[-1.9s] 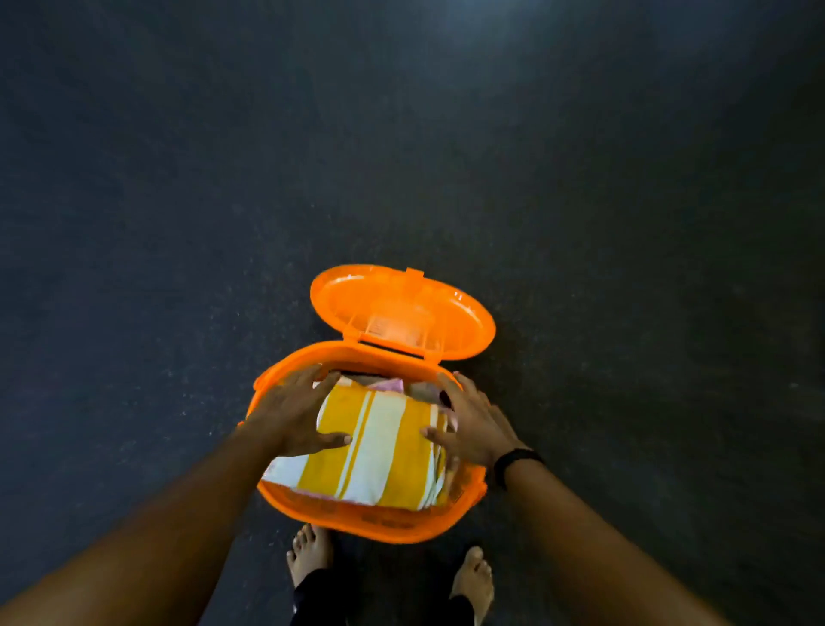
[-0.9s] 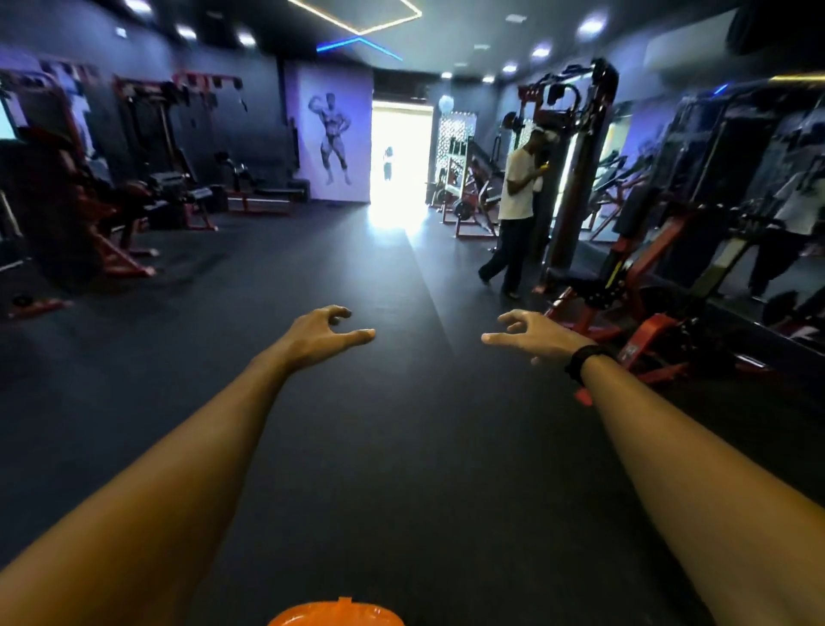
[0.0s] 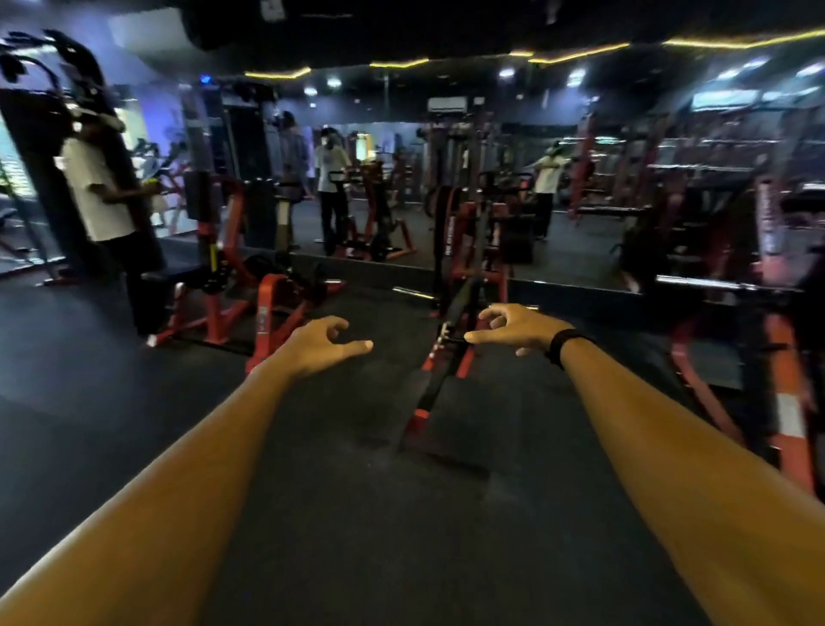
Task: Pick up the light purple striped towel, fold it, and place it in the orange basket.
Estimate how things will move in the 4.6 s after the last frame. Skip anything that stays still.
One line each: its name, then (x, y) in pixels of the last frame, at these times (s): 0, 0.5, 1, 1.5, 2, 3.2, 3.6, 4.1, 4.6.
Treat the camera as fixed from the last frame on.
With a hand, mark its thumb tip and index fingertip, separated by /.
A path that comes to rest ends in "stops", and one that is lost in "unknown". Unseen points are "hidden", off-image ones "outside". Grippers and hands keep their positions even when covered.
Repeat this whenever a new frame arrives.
left hand: (371, 344)/(349, 326) (734, 377)/(682, 346) outside unknown
right hand: (466, 332)/(479, 315) outside unknown

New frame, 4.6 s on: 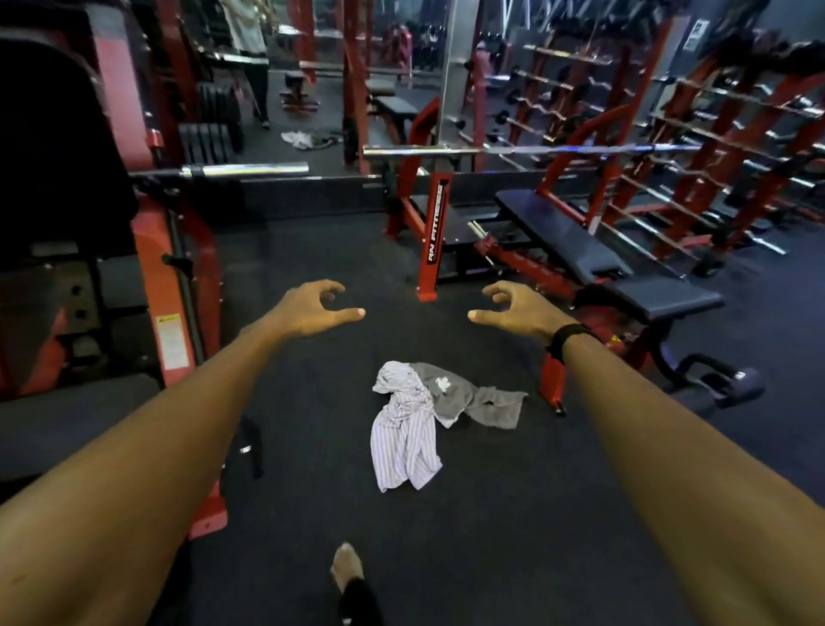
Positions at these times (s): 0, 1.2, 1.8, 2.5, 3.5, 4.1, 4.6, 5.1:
light purple striped towel: (405, 426) (403, 417) (401, 410) (397, 308) (243, 356) outside hidden hidden
left hand: (363, 313)/(345, 293) (381, 435)/(374, 432) (374, 413)/(367, 410) (334, 243)/(317, 246) outside unknown
right hand: (466, 316)/(481, 297) (413, 459)/(420, 459) (415, 427)/(415, 423) (384, 223)/(382, 227) outside unknown

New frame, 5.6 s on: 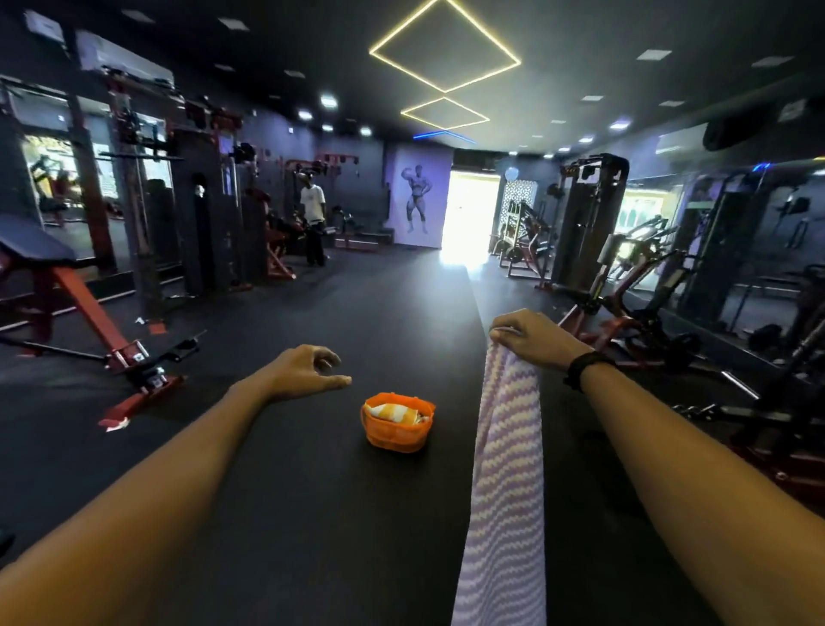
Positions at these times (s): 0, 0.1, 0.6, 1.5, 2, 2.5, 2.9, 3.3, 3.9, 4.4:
light purple striped towel: (507, 497) (488, 469) (445, 371) (408, 286) (409, 276) (412, 270) stops
left hand: (351, 382)/(341, 367) (347, 360)/(337, 348) (361, 312)/(355, 304) (398, 247)/(397, 243) (405, 264)/(400, 263) (419, 245)/(414, 244) (416, 236)/(415, 234) (414, 229)/(416, 229) (403, 224)/(401, 226) (411, 228)/(407, 234)
right hand: (494, 335)/(494, 348) (484, 320)/(486, 331) (451, 281)/(450, 288) (408, 237)/(408, 241) (430, 229)/(430, 234) (421, 237)/(424, 238) (422, 236)/(424, 237) (416, 244)/(415, 240) (421, 231)/(419, 234) (416, 245)/(421, 245)

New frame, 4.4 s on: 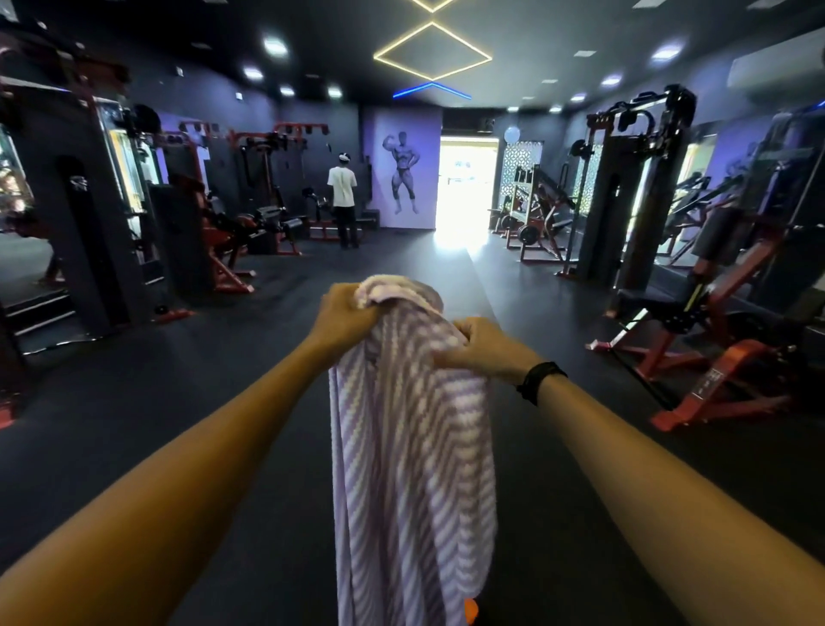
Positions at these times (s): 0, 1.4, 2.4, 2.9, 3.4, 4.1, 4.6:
light purple striped towel: (412, 452) (382, 489) (424, 509) (406, 483) (396, 462) (384, 461) (404, 429)
left hand: (394, 295)/(383, 310) (371, 349)/(359, 355) (455, 396)/(436, 380) (389, 332)/(399, 342) (328, 302)/(340, 316) (295, 318)/(302, 337) (329, 300)/(345, 318)
right hand: (424, 359)/(440, 353) (450, 378)/(454, 384) (449, 377)/(432, 363) (439, 414)/(473, 419) (488, 407)/(509, 391) (507, 357)/(524, 365) (513, 327)/(511, 318)

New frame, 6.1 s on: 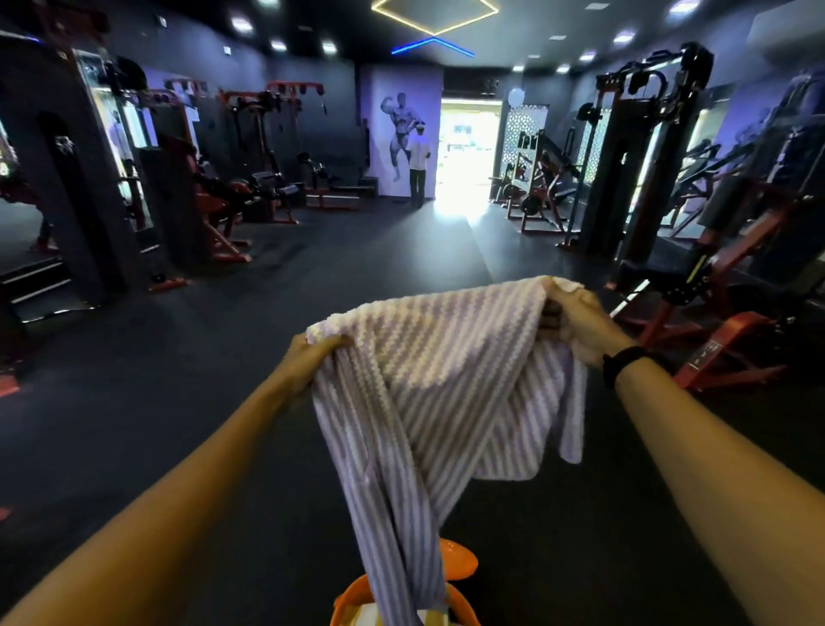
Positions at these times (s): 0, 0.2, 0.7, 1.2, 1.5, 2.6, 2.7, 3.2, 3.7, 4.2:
light purple striped towel: (432, 407) (430, 395) (468, 407) (483, 408) (493, 409) (490, 436) (487, 422) (446, 433) (433, 439) (446, 483)
left hand: (347, 338)/(344, 329) (328, 335)/(324, 335) (381, 378)/(371, 384) (361, 347)/(362, 353) (414, 380)/(402, 383) (379, 334)/(399, 326) (384, 331)/(406, 324) (368, 314)/(384, 316) (335, 301)/(349, 313) (364, 339)/(360, 343)
right hand: (539, 274)/(529, 290) (549, 239)/(541, 253) (539, 210)/(526, 226) (579, 216)/(575, 232) (571, 209)/(563, 222) (631, 246)/(631, 262) (625, 247)/(615, 267) (559, 328)/(543, 326) (532, 332)/(522, 326) (528, 365)/(513, 358)

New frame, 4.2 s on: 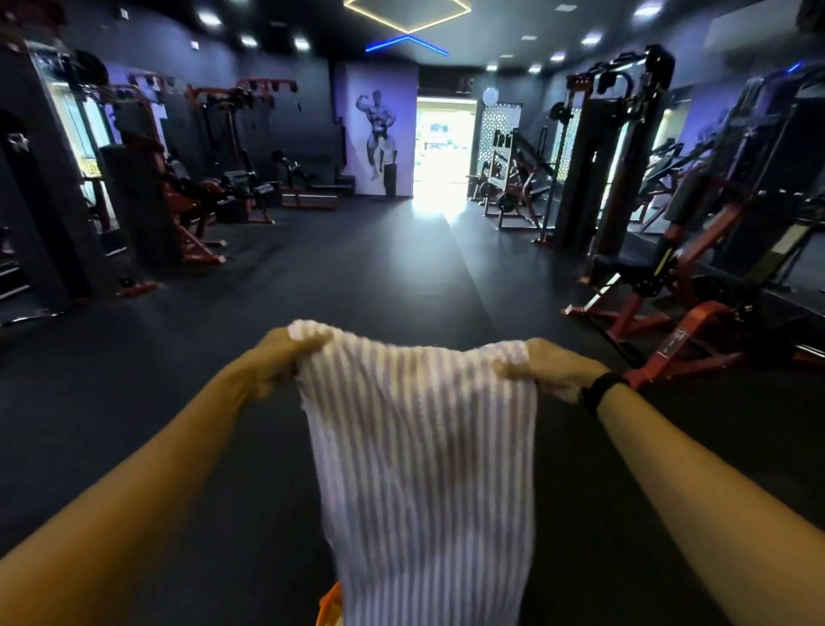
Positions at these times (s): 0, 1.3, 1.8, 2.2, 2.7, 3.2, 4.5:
light purple striped towel: (423, 471) (410, 408) (415, 467) (405, 374) (403, 436) (411, 437) (438, 424)
left hand: (339, 333)/(336, 338) (305, 290)/(294, 278) (314, 374)/(290, 370) (341, 384)/(342, 362) (321, 361)/(312, 364) (340, 416)/(336, 362) (424, 353)/(405, 321)
right hand: (499, 354)/(486, 348) (518, 277)/(514, 281) (514, 355)/(530, 330) (499, 369)/(487, 343) (490, 336)/(498, 326) (496, 383)/(506, 337) (438, 367)/(452, 341)

